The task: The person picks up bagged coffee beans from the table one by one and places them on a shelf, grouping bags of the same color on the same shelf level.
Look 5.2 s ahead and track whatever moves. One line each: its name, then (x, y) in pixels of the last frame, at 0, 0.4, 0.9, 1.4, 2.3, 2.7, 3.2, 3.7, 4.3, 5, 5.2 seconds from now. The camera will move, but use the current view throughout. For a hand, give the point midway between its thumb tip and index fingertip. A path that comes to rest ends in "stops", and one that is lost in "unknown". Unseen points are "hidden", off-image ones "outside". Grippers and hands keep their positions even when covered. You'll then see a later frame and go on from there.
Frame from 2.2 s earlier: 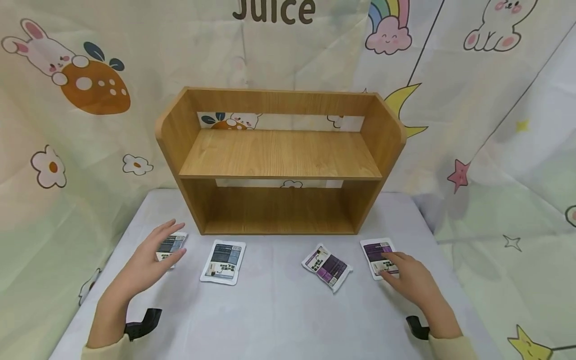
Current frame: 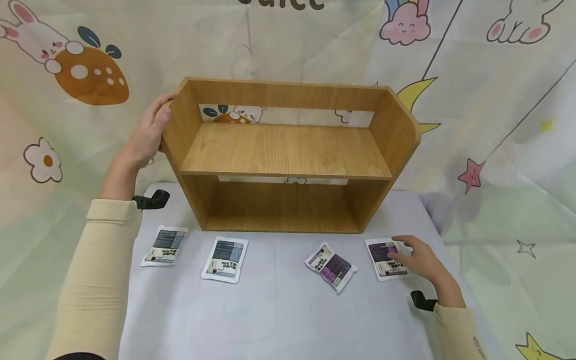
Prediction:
purple and white coffee bag: (386, 258) (386, 258) (385, 259) (383, 256) (370, 235) (359, 220) (337, 191) (297, 170) (256, 133) (235, 130) (233, 133)
right hand: (393, 247) (392, 256) (388, 260) (385, 257) (371, 236) (362, 219) (338, 191) (299, 167) (256, 128) (235, 123) (233, 126)

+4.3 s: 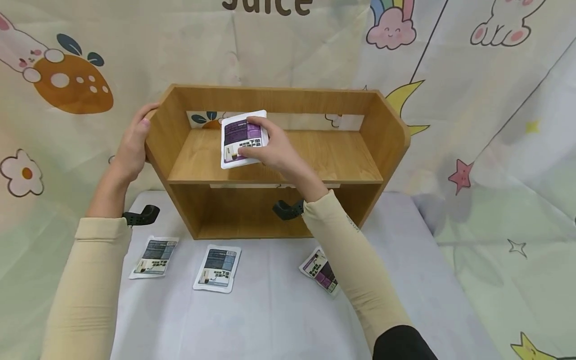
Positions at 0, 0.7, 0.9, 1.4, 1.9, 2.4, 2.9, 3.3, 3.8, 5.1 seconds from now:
purple and white coffee bag: (244, 139) (223, 136) (221, 139) (220, 143) (222, 149) stops
right hand: (243, 133) (222, 129) (220, 132) (219, 137) (223, 142) (225, 144) (226, 147) (228, 149) (246, 155) (302, 230)

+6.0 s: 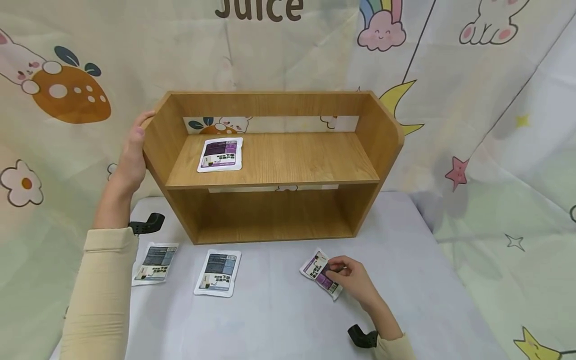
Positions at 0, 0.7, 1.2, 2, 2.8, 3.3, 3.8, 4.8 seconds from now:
purple and white coffee bag: (324, 274) (327, 274) (320, 260) (305, 255) (302, 253) (296, 253) (293, 236) (302, 146)
right hand: (329, 270) (340, 280) (336, 256) (316, 240) (302, 254) (293, 252) (290, 235) (298, 144)

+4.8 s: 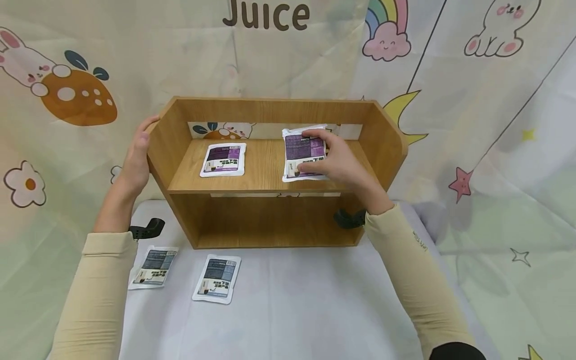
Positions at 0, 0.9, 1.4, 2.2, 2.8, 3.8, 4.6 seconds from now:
purple and white coffee bag: (305, 153) (317, 154) stops
right hand: (302, 150) (314, 150) (313, 151) (315, 151) (318, 152) (407, 92) (412, 120)

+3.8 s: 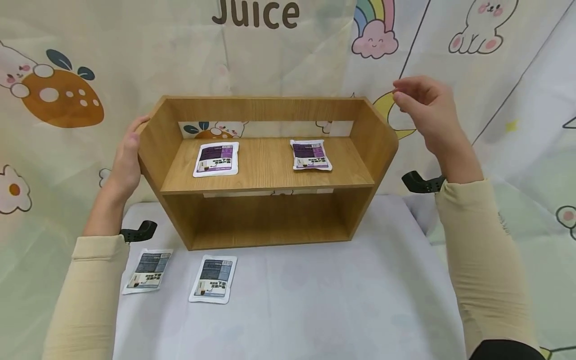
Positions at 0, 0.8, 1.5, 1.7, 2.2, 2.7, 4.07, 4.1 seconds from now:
left hand: (145, 123) (144, 124) (143, 122) (142, 125) (137, 144) (140, 202) (214, 279) (214, 279)
right hand: (396, 89) (401, 116) (397, 124) stops

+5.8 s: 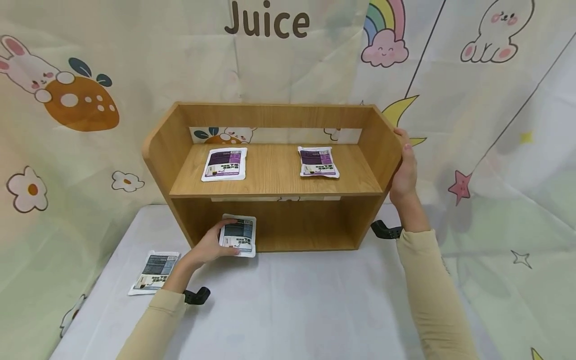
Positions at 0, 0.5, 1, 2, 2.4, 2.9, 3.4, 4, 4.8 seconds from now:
blue-gray and white coffee bag: (238, 235) (243, 219) (240, 219) (237, 224) stops
left hand: (240, 236) (243, 217) (242, 219) (240, 223) (236, 224) (236, 224) (230, 227) (219, 253) (146, 267)

